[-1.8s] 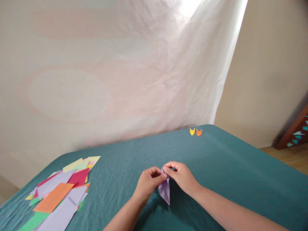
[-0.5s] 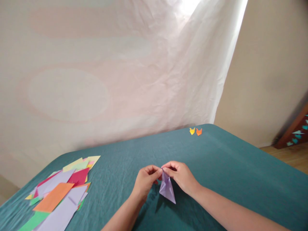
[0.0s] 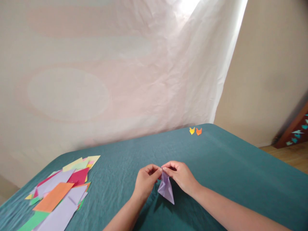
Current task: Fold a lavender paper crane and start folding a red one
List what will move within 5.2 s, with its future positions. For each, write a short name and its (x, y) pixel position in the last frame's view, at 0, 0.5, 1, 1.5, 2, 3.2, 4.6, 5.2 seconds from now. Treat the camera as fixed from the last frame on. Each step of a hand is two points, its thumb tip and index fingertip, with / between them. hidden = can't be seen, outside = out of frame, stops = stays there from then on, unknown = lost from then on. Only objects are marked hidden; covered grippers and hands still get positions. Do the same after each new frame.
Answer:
lavender paper crane: (166, 188) (162, 186) (161, 187) (161, 184) (162, 183) (166, 184) (165, 181) (162, 175)
left hand: (162, 169)/(163, 174) (161, 167)/(161, 170) (161, 167)/(161, 171) (162, 168)/(161, 173) (162, 169)/(162, 175) (162, 177)/(163, 180) (164, 173)/(164, 177) (160, 172)/(160, 175)
right hand: (164, 169)/(161, 170) (164, 169)/(164, 173) (163, 171)/(163, 174) (164, 170)/(164, 172) (164, 168)/(164, 171) (165, 170)/(164, 172) (164, 167)/(162, 170) (164, 170)/(163, 164)

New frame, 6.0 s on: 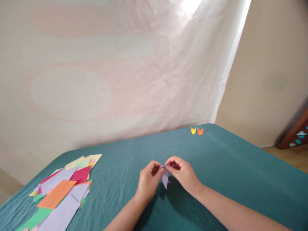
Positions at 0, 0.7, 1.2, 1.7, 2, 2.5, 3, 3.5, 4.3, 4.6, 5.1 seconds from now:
lavender paper crane: (165, 176) (163, 176) (162, 176) (162, 177) (162, 178) (161, 180) (160, 183) (162, 177) (164, 178) (162, 178) (161, 170)
left hand: (163, 169)/(164, 170) (163, 167)/(163, 167) (162, 167)/(163, 167) (162, 167)/(163, 168) (163, 168)/(164, 169) (161, 170)/(163, 171) (161, 172)/(163, 176) (163, 168)/(163, 171) (160, 169)/(161, 172) (160, 169)/(160, 173) (157, 165)/(157, 168)
right hand: (167, 166)/(167, 166) (167, 166)/(167, 167) (166, 167)/(165, 164) (167, 167)/(165, 169) (166, 168)/(165, 169) (166, 169)/(165, 171) (166, 172)/(164, 173) (165, 169)/(163, 171) (164, 172)/(165, 175) (164, 171)/(165, 176) (165, 171)/(163, 174)

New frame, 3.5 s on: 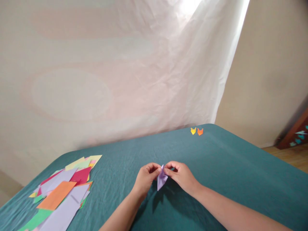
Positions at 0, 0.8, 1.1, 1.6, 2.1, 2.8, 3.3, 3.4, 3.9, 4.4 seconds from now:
lavender paper crane: (162, 178) (164, 179) (162, 179) (161, 171) (161, 170) (161, 169) (162, 171) (163, 171) (164, 174) (163, 168)
left hand: (163, 169)/(163, 171) (160, 169)/(161, 173) (160, 170)/(160, 174) (157, 165)/(157, 169) (158, 165)/(159, 169) (161, 166)/(161, 167) (164, 168)/(164, 170) (163, 168)/(163, 171) (166, 171)/(165, 173) (162, 169)/(163, 174)

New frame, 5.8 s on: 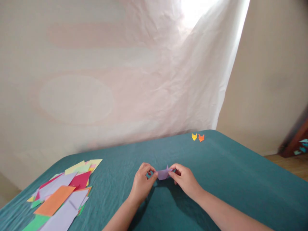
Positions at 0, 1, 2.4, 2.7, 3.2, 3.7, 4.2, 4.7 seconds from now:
lavender paper crane: (164, 174) (163, 178) (164, 179) (164, 179) (164, 179) (164, 179) (164, 180) (162, 181)
left hand: (157, 174)/(157, 175) (161, 179)/(162, 174) (161, 182)/(164, 177) (164, 182)/(165, 179) (165, 182)/(165, 180) (165, 182)/(165, 181) (164, 182)/(165, 182) (159, 181)/(162, 176)
right hand: (170, 172)/(169, 173) (169, 179)/(166, 175) (169, 179)/(164, 176) (168, 180)/(164, 175) (169, 179)/(166, 175) (169, 179)/(167, 178) (168, 179)/(169, 180) (167, 180)/(166, 181)

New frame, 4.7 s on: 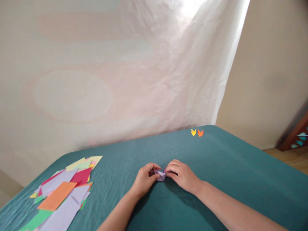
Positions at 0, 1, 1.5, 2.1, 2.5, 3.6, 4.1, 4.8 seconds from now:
lavender paper crane: (161, 175) (163, 170) (163, 169) (164, 169) (164, 170) (162, 171) (168, 180) (168, 183)
left hand: (158, 175)/(161, 170) (160, 171)/(162, 170) (163, 172)/(164, 169) (162, 171)/(164, 170) (162, 171)/(164, 170) (162, 171)/(160, 177) (164, 178)/(165, 182) (166, 175)/(165, 178)
right hand: (167, 174)/(165, 175) (167, 171)/(164, 174) (167, 171)/(163, 173) (168, 167)/(168, 166) (167, 170)/(164, 167) (167, 176)/(165, 178) (169, 167)/(165, 169) (168, 174)/(168, 176)

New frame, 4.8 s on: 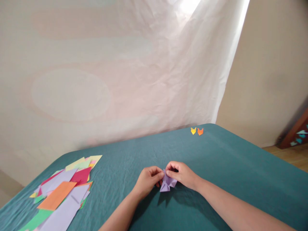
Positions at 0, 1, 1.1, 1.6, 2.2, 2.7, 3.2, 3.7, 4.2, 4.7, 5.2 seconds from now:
lavender paper crane: (167, 182) (167, 184) (167, 184) (167, 184) (169, 185) (171, 185) (170, 180) (172, 180) (172, 180) (172, 178) (170, 178)
right hand: (167, 173)/(167, 175) (167, 174)/(168, 176) (167, 174)/(168, 176) (166, 173)/(167, 175) (166, 172)/(168, 174) (167, 171)/(168, 174) (167, 167)/(169, 170) (167, 166)/(168, 169) stops

